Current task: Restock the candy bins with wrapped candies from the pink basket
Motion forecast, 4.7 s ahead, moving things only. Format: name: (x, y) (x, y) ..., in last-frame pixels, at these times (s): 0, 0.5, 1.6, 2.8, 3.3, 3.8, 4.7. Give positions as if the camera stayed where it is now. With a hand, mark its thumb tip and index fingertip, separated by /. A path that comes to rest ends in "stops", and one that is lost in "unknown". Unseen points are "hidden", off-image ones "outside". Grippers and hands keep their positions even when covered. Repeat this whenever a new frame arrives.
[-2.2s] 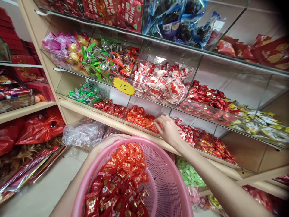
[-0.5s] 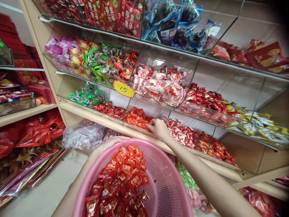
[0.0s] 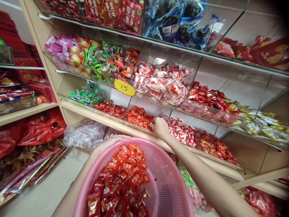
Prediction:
orange-red wrapped candy: hidden (142, 141) (140, 163) hidden hidden hidden hidden
orange-red wrapped candy: hidden hidden hidden hidden (145, 151) (146, 169) hidden
right hand: (153, 123)/(153, 125) (149, 136)/(150, 142) (138, 165)/(146, 169) (149, 122)/(148, 121) (144, 154)/(146, 153) (149, 169)/(146, 170) (152, 166)/(149, 162)

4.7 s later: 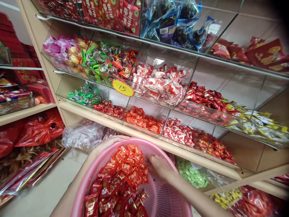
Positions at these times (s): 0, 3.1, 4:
right hand: (151, 166)/(148, 162) (155, 127)/(155, 127) (154, 129)/(152, 129)

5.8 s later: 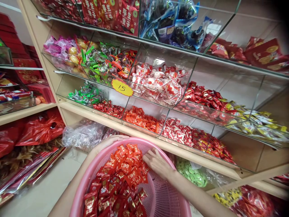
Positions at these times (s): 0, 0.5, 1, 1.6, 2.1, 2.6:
right hand: (147, 160)/(146, 164) (147, 160)/(147, 164) (146, 160)/(145, 161) (149, 146)/(148, 147) (155, 123)/(154, 124) (154, 126)/(151, 122)

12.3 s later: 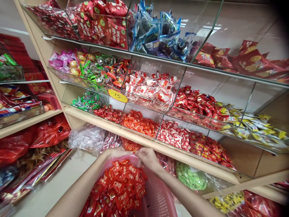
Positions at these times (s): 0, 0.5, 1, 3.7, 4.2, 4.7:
right hand: (134, 150)/(137, 158) (138, 129)/(140, 130) (138, 129)/(141, 131) (142, 125)/(139, 122) (141, 124)/(140, 125) (147, 141)/(145, 142)

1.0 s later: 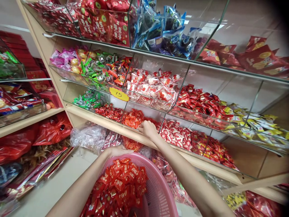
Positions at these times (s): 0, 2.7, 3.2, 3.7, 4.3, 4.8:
right hand: (139, 128)/(142, 130) (143, 124)/(141, 121) (142, 123)/(142, 124) (148, 140)/(146, 141) (150, 169)/(147, 174) (147, 168)/(147, 174)

